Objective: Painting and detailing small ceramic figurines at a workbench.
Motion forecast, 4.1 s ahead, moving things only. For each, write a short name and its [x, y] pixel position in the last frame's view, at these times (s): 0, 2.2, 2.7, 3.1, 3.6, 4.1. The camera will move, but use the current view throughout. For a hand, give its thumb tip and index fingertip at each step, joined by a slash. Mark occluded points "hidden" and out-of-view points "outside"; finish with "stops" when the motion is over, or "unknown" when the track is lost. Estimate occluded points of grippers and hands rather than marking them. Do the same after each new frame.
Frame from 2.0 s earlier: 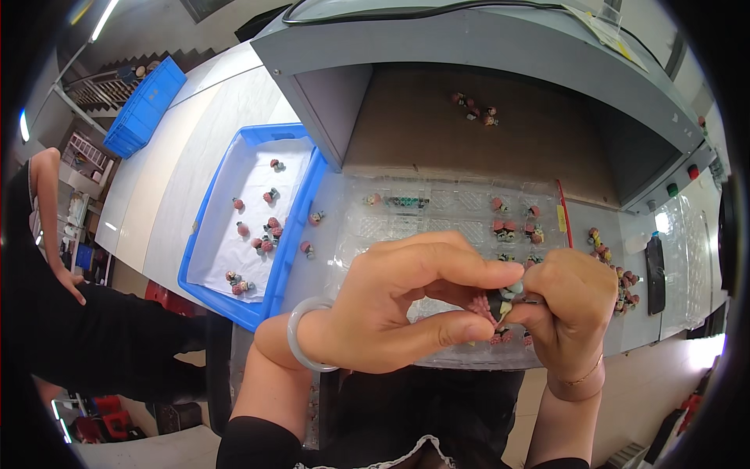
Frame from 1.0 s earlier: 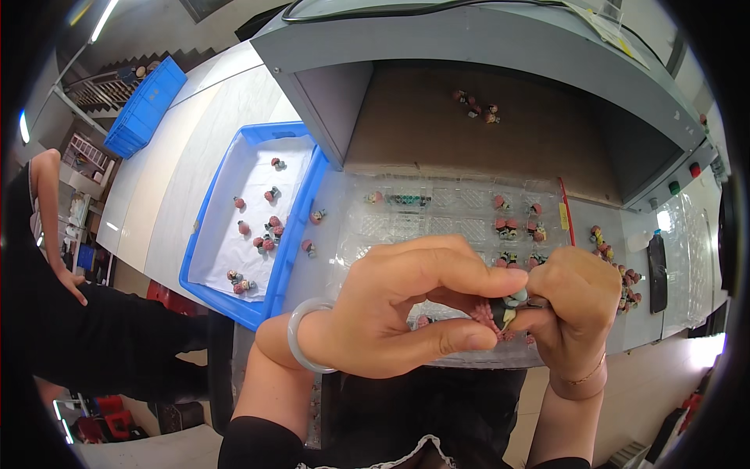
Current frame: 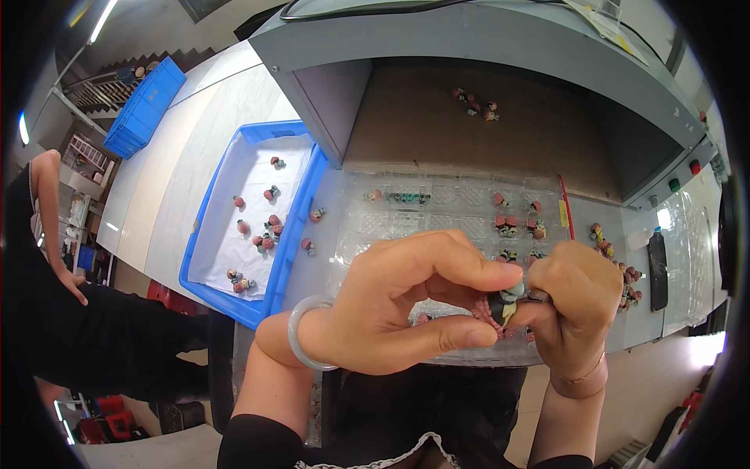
small pink, black and teal figurine: [499, 306] [495, 303] [492, 294] [489, 298] [469, 259] [420, 236]
black-handled craft knife: [537, 297] [533, 295] [524, 287] [524, 292] [638, 238] [599, 315]
left hand: [489, 359]/[503, 281] [491, 360]/[505, 276] [490, 349]/[501, 268] [488, 347]/[500, 273] [462, 297]/[452, 225] [410, 263]/[418, 196]
right hand: [490, 319]/[541, 299] [492, 314]/[542, 297] [492, 303]/[538, 289] [491, 306]/[536, 294] [626, 244]/[629, 242] [579, 300]/[588, 296]

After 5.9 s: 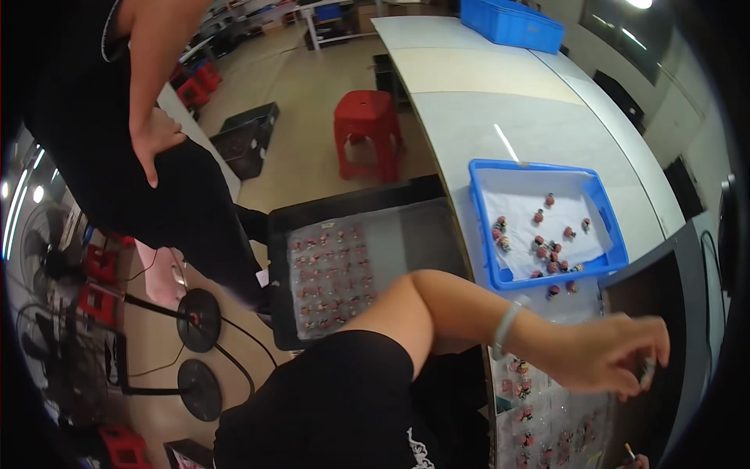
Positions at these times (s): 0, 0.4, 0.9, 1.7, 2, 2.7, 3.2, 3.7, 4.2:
small pink, black and teal figurine: [647, 373] [470, 212] hidden hidden hidden hidden hidden hidden [544, 467]
red paintbrush: [630, 453] [631, 416] hidden hidden hidden hidden hidden hidden outside
left hand: [628, 391]/[653, 359] [478, 229]/[482, 174] unknown

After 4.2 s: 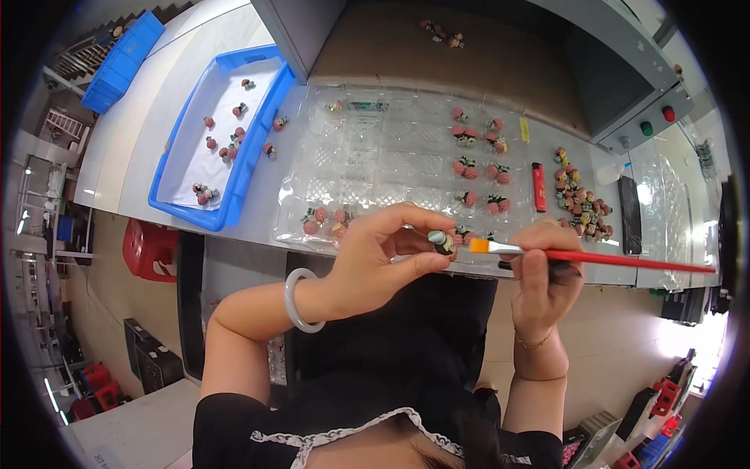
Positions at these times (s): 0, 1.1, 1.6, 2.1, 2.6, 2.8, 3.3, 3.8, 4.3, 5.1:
small pink, black and teal figurine: [443, 244] [426, 238] [429, 242] [429, 243] [427, 245] [429, 245] [422, 245] [422, 247] [422, 247] hidden
red paintbrush: [592, 258] [527, 163] stops
black-handled craft knife: [533, 267] hidden [451, 242] [453, 243] [451, 247] [456, 246] [452, 247] stops
left hand: [438, 260]/[448, 220] [418, 258]/[424, 220] [416, 259]/[430, 224] [417, 262]/[428, 225] [415, 260]/[430, 223] [417, 260]/[431, 221] [420, 270]/[431, 230] stops
right hand: [524, 251]/[526, 244] [498, 230]/[498, 222] [434, 248]/[462, 245] [434, 249]/[464, 247] stops

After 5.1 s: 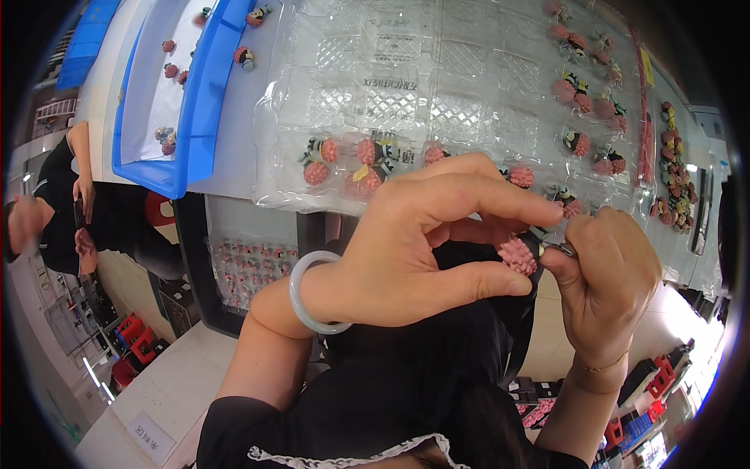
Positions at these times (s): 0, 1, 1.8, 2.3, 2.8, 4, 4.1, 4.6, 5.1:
small pink, black and teal figurine: hidden [534, 252] [528, 223] [537, 221] [522, 189] hidden hidden [507, 188] [505, 188]
red paintbrush: [642, 109] [642, 109] [642, 109] [665, 149] [689, 220] [661, 169] stops
black-handled craft knife: [562, 249] [568, 255] [685, 196] hidden hidden [590, 216] stops
right hand: [535, 259]/[579, 242] [527, 278]/[580, 253] [669, 187]/[674, 188] [657, 180]/[669, 168] [722, 240]/[717, 230] [680, 178]/[678, 190] stops

